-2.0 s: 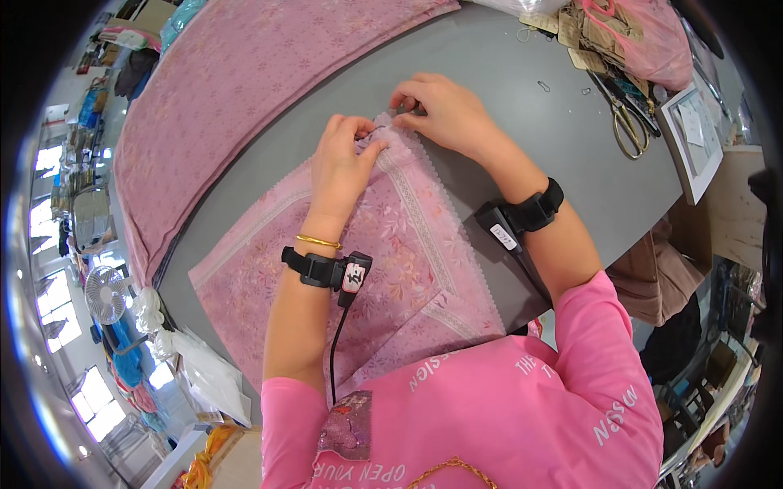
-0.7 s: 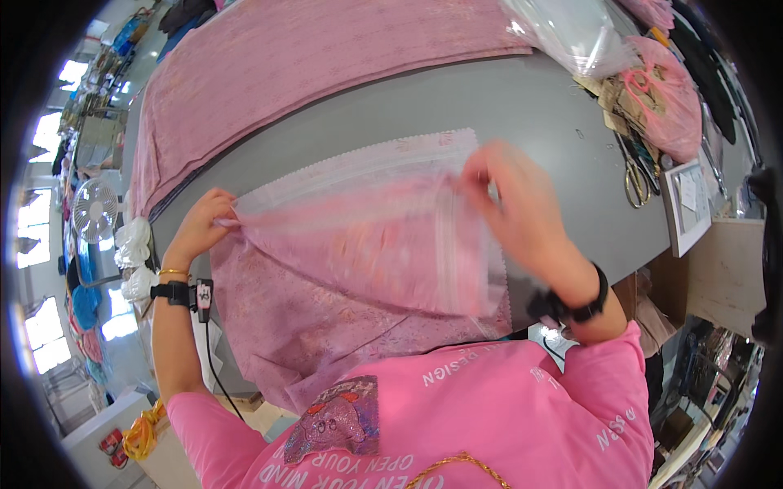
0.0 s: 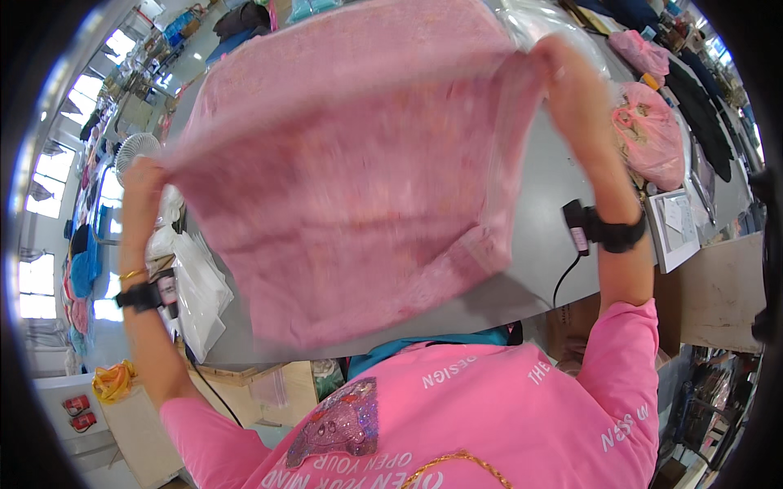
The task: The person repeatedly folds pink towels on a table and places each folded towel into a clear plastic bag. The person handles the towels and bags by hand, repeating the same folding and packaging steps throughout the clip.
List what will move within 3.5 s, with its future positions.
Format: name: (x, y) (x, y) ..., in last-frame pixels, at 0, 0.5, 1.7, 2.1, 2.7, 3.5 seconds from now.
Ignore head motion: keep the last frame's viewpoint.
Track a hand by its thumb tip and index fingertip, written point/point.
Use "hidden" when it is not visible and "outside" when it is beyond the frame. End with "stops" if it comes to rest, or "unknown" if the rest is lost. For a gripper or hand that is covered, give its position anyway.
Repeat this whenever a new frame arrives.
pink floral towel: (355, 202) (355, 108) (377, 194) (385, 241) (382, 215) (380, 201)

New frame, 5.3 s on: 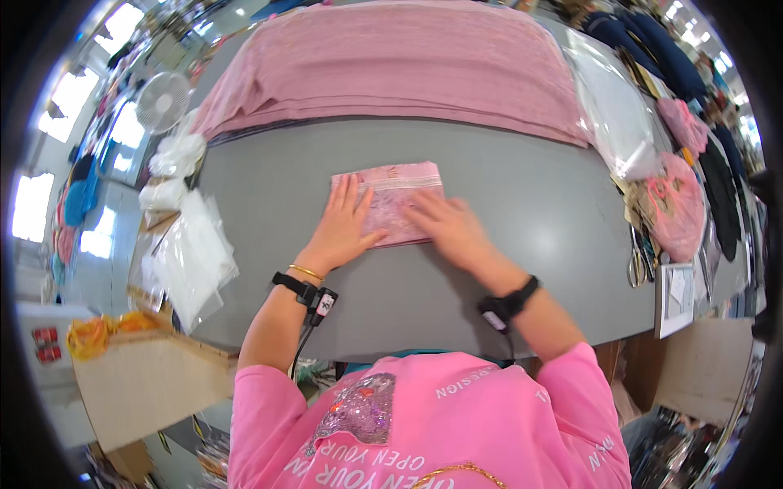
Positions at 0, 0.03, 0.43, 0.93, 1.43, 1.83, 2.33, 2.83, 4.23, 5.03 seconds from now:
pink floral towel: (389, 203) (393, 206) (485, 249) (453, 239) (493, 246) (493, 246) (460, 248) (458, 254) (398, 200) (412, 207)
clear plastic bag: hidden hidden hidden hidden hidden (451, 298) (362, 144) (380, 203) (401, 201) (413, 207)
left hand: (376, 236)/(367, 194) (381, 240)/(370, 198) (317, 257)/(318, 250) (237, 238)/(233, 220) (425, 265)/(435, 232) (427, 286)/(431, 272) (327, 190)/(325, 174) (400, 267)/(399, 240) (443, 294)/(441, 252) (375, 274)/(381, 261)
right hand: (430, 234)/(409, 204) (440, 236)/(417, 206) (427, 274)/(417, 243) (397, 277)/(390, 245) (376, 268)/(371, 239) (470, 307)/(477, 295) (477, 277)/(491, 233) (452, 269)/(447, 240) (406, 227)/(386, 204) (392, 275)/(390, 266)

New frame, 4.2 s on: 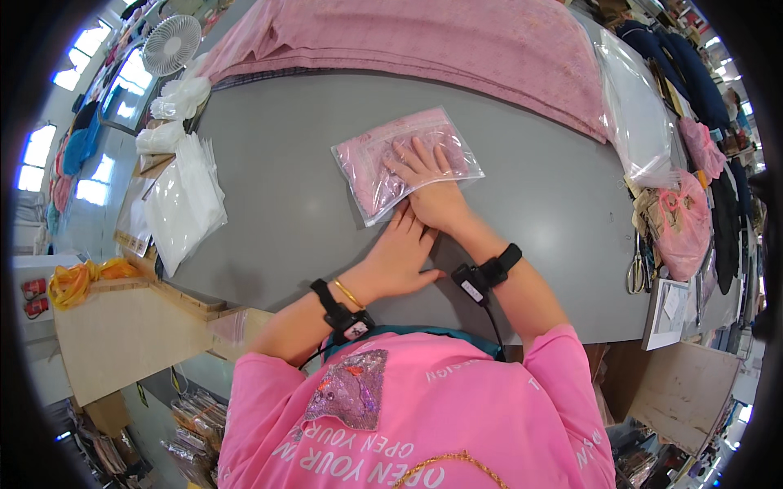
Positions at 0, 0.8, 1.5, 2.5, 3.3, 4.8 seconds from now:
pink floral towel: (404, 163) (418, 172) (357, 237) (229, 328) stops
clear plastic bag: (406, 164) (419, 171) (360, 237) (229, 328) stops
pink floral towel: (422, 37) (422, 37) (422, 37) (430, 29) (407, 155) (404, 34)
left hand: (438, 266)/(442, 221) (370, 236)/(378, 223) (357, 277)/(355, 244) (187, 330)/(186, 328) (303, 141)/(320, 136) unknown
right hand: (409, 191)/(391, 165) (388, 239)/(386, 229) (427, 252)/(412, 247) (544, 114)/(549, 112) (495, 382)/(482, 375) unknown

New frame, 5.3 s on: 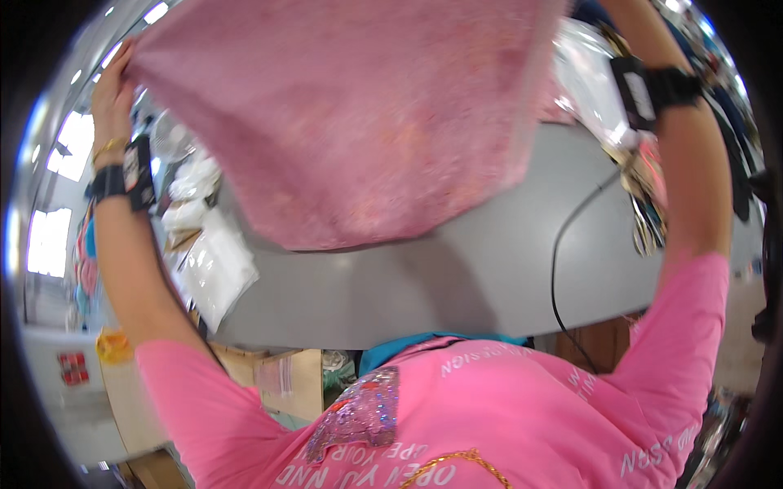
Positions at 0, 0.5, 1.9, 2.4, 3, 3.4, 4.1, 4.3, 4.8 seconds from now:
pink floral towel: (361, 110) (335, 74) (400, 226) (394, 199) (398, 199) (369, 195) (371, 205) (405, 223) (426, 214)
left hand: (130, 67)/(137, 39) (55, 205)/(44, 172) (285, 324)/(285, 302) (329, 225)/(323, 198) (316, 221)/(311, 210) (369, 237)/(371, 207) (376, 246)/(353, 205) (401, 265)/(387, 241) (238, 242)/(238, 245)

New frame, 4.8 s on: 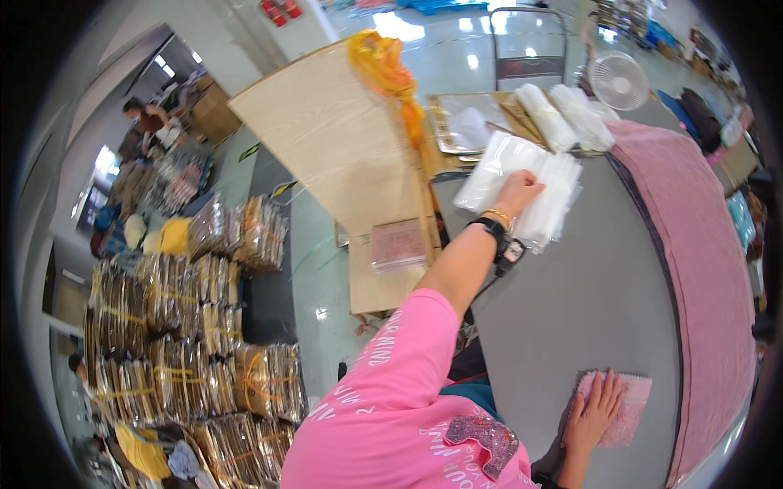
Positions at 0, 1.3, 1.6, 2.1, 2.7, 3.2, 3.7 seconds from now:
pink floral towel: (614, 408) (612, 403) (612, 403) (581, 411) (568, 417) (598, 372) (601, 351)
clear plastic bag: (508, 181) (519, 407) (597, 350) (606, 328) (604, 370) (608, 357) (605, 352)
left hand: (539, 189)/(532, 187) (541, 403)/(564, 392) (603, 327)/(604, 323) (579, 379)/(599, 361) (575, 398)/(598, 403) (535, 448)/(573, 429) (537, 413)/(567, 410)
right hand: (581, 395)/(602, 373) (569, 436)/(574, 435) (589, 440)/(608, 425) (560, 404)/(586, 386) (557, 402)/(573, 385) (586, 409)/(597, 392) (582, 376)/(594, 349)

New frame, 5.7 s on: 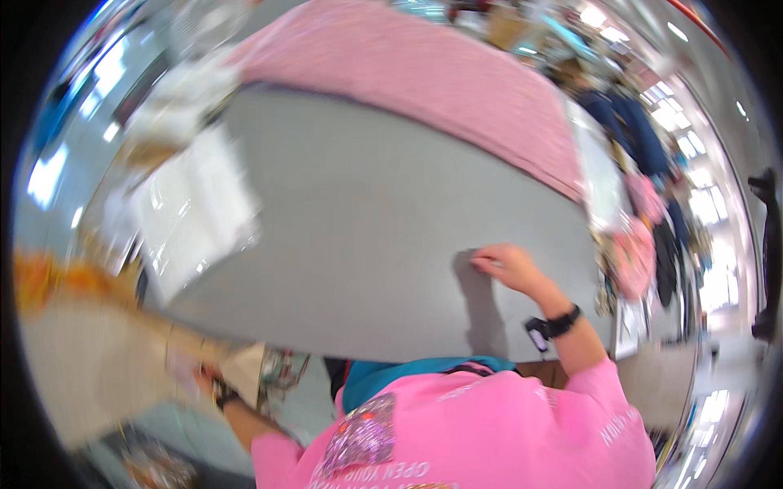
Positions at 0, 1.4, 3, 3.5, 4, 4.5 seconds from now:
pink floral towel: (186, 370) hidden (209, 375) stops
clear plastic bag: (186, 370) hidden (209, 375) stops
pink floral towel: (422, 79) (406, 192) (522, 71) (496, 279) (425, 243) (520, 81)
left hand: (193, 365)/(198, 359) (281, 219)/(281, 209) unknown
right hand: (479, 263)/(476, 262) (508, 155)/(504, 159) (681, 211)/(679, 212) (594, 382)/(592, 381) (563, 232)/(563, 236) (730, 193)/(722, 176)

